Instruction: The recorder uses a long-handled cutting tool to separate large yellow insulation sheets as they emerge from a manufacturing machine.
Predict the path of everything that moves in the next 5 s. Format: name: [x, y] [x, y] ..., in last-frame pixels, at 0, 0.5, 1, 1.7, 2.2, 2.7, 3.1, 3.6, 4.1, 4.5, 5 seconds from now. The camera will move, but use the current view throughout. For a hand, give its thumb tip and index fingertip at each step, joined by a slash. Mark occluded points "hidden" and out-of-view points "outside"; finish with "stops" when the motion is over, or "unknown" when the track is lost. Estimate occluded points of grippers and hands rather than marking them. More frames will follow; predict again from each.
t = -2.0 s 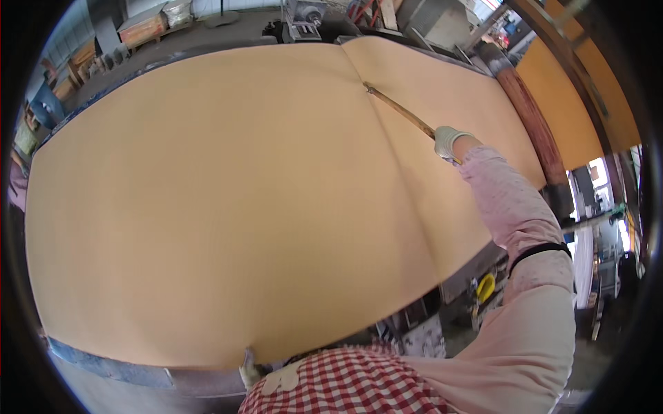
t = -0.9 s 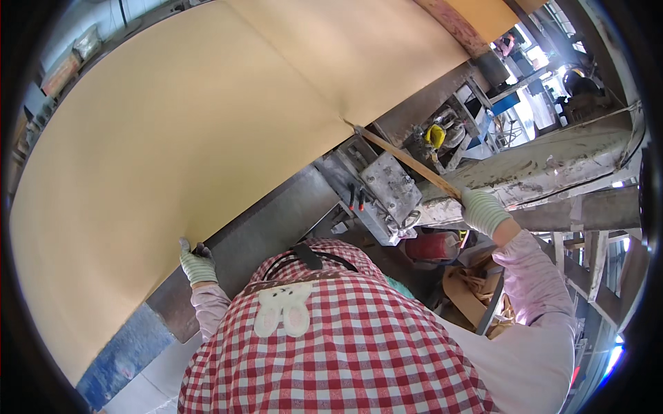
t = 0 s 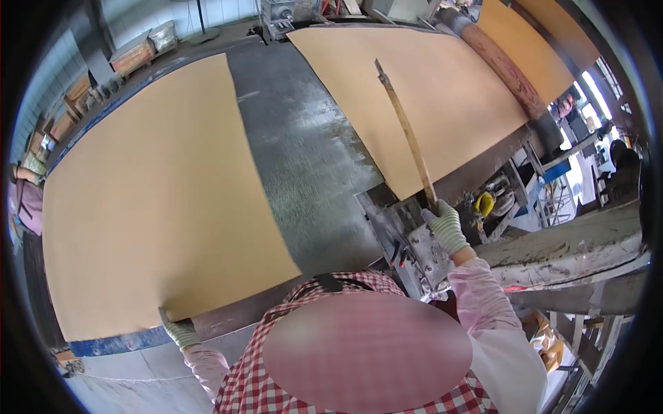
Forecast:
long wooden-handled knife: [409, 135] [399, 155] [439, 173] [420, 156] [424, 159] [451, 114] [409, 104] [349, 135] [396, 134] [424, 143] [401, 128]
yellow insulation sheet: [155, 202] [130, 183] [130, 183] hidden hidden hidden hidden hidden hidden hidden hidden
yellow insulation sheet: [414, 98] [414, 98] [427, 97] [419, 94] [390, 98] [376, 91] [375, 71] [348, 95] [349, 101] [376, 110] [359, 112]
left hand: [160, 306]/[169, 298] [337, 212]/[342, 218] [393, 161]/[391, 166] [366, 179]/[362, 180] [359, 191]/[352, 196] [347, 199]/[342, 203] [365, 172]/[357, 175] [310, 223]/[307, 226] [267, 226]/[268, 227] [224, 231]/[223, 231] [205, 242]/[208, 239]
right hand: [424, 213]/[429, 207] [397, 242]/[403, 242] [414, 251]/[418, 249] [404, 238]/[407, 236] [409, 242]/[411, 241] [427, 199]/[429, 197] [404, 179]/[405, 186] [367, 207]/[370, 209] [390, 205]/[392, 200] [398, 195]/[401, 193] [374, 187]/[377, 185]

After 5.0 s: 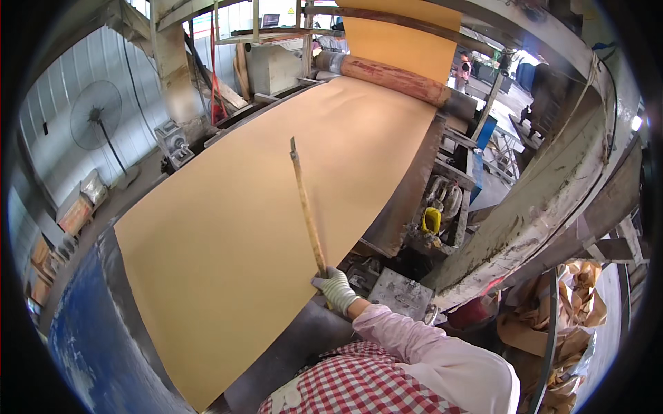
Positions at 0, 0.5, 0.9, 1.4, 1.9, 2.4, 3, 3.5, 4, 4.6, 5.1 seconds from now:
long wooden-handled knife: [308, 215] [257, 263] [259, 317] [257, 290] [262, 287] [250, 287] [239, 288] [257, 283] [252, 278] [246, 180] [199, 167]
yellow insulation sheet: [269, 217] [254, 221] [264, 224] [253, 220] [239, 233] [179, 300] [196, 290] [193, 301] [173, 320] [163, 299] [161, 308]
left hand: [203, 381]/[206, 377] [253, 340]/[266, 334] [238, 370]/[247, 367] [260, 349]/[269, 343] [234, 377]/[239, 367] [248, 365]/[248, 362] [246, 371]/[249, 362] [257, 364]/[261, 359] [258, 364]/[261, 358] [262, 377]/[270, 371] outside
right hand: [312, 279]/[314, 275] [291, 322]/[294, 318] [321, 354]/[318, 346] [319, 343]/[320, 336] [326, 338]/[326, 338] [332, 332]/[331, 331] [315, 338]/[313, 333] [323, 338]/[321, 333] [318, 330]/[319, 329] [279, 202]/[287, 204] [220, 171]/[224, 170]

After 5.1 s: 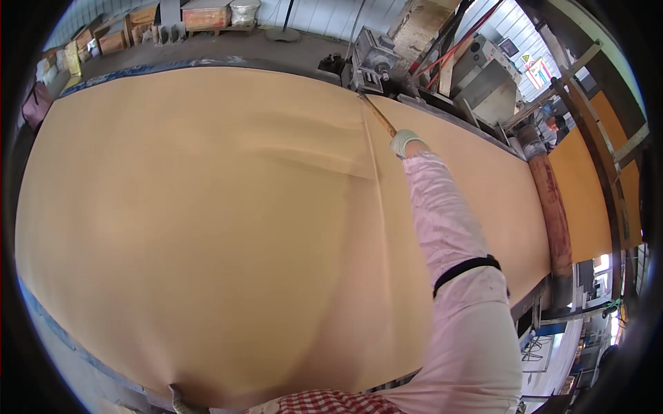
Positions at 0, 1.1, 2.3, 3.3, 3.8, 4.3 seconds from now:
long wooden-handled knife: [380, 116] outside [261, 324] [282, 356] [295, 347] [310, 337]
yellow insulation sheet: [197, 223] [147, 245] hidden hidden hidden hidden
yellow insulation sheet: hidden [372, 378] [368, 284] [334, 282] [339, 300] [254, 298]
left hand: [171, 386]/[182, 382] [100, 321]/[103, 317] [123, 378]/[130, 359] [247, 370]/[259, 367] [238, 386]/[256, 375] [227, 380]/[236, 377]

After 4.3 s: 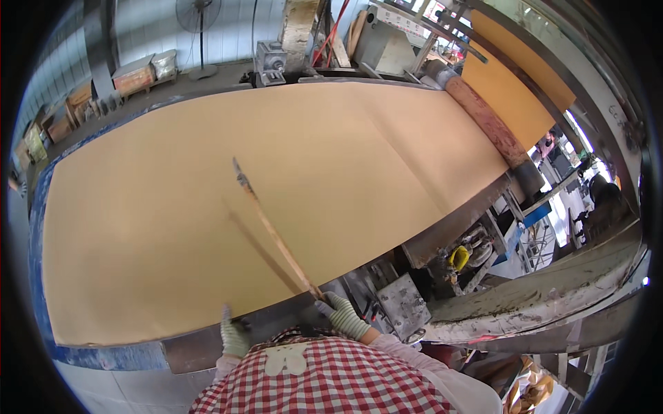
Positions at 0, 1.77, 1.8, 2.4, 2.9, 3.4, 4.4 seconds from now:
long wooden-handled knife: [273, 234] [323, 253] [328, 268] [328, 208] [349, 201] [385, 191] [361, 206]
yellow insulation sheet: [228, 212] [155, 247] [155, 248] [136, 249] [136, 249] [136, 249] hidden
yellow insulation sheet: hidden [336, 193] [336, 193] [336, 193] [332, 173] [333, 165] [294, 187]
left hand: [226, 305]/[236, 307] [135, 327]/[141, 327] [133, 326]/[139, 326] [259, 331]/[287, 341] [282, 288]/[296, 298] [152, 270]/[155, 262] [169, 298]/[179, 290]
right hand: [317, 304]/[318, 301] [396, 297]/[398, 295] [401, 315]/[403, 313] [395, 308]/[399, 302] [353, 255]/[357, 255] [362, 245]/[364, 245] [321, 262]/[324, 259]

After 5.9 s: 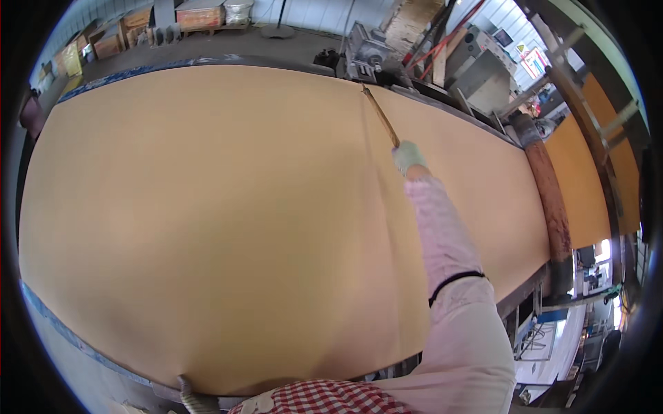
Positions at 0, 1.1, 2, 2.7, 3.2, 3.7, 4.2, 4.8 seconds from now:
long wooden-handled knife: [381, 116] outside [288, 274] [298, 291] [301, 303] [328, 302] [398, 256] [344, 96]
yellow insulation sheet: [207, 223] [121, 245] hidden hidden hidden hidden hidden hidden
yellow insulation sheet: hidden [325, 365] [291, 331] [355, 262] [368, 282] [253, 343] [155, 360] [147, 218]
left hand: [179, 378]/[190, 371] [86, 321]/[89, 318] unknown

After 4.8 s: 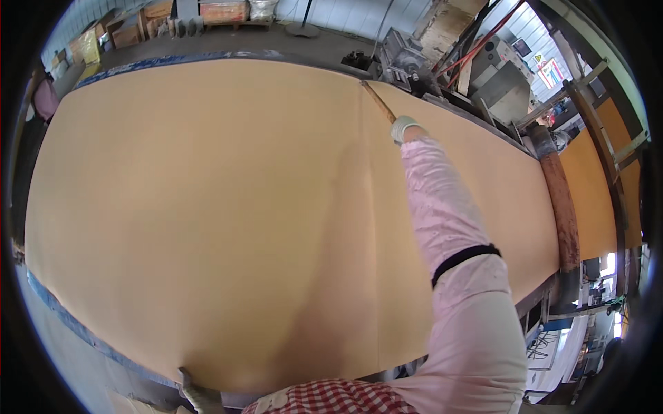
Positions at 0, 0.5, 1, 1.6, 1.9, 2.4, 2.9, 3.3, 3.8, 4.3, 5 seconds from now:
long wooden-handled knife: [379, 102] [344, 364] outside [351, 258] [293, 249] [249, 295] [272, 298] [339, 307] [447, 198] [392, 110] outside
yellow insulation sheet: [202, 217] [111, 325] hidden hidden hidden hidden hidden hidden hidden hidden hidden
yellow insulation sheet: hidden [375, 326] [375, 326] [381, 289] [176, 337] [212, 220] [229, 228] [268, 248] [242, 223] [217, 221] [171, 241]
left hand: [183, 370]/[195, 359] [124, 326]/[131, 318] [141, 350]/[150, 347] [204, 397]/[199, 380] unknown
right hand: [396, 131]/[398, 131] outside outside [355, 326]/[356, 322] [310, 335]/[315, 331] [312, 380]/[311, 372] [311, 389]/[313, 377] [343, 392]/[345, 387] [447, 259]/[451, 263] [413, 140]/[414, 139] outside

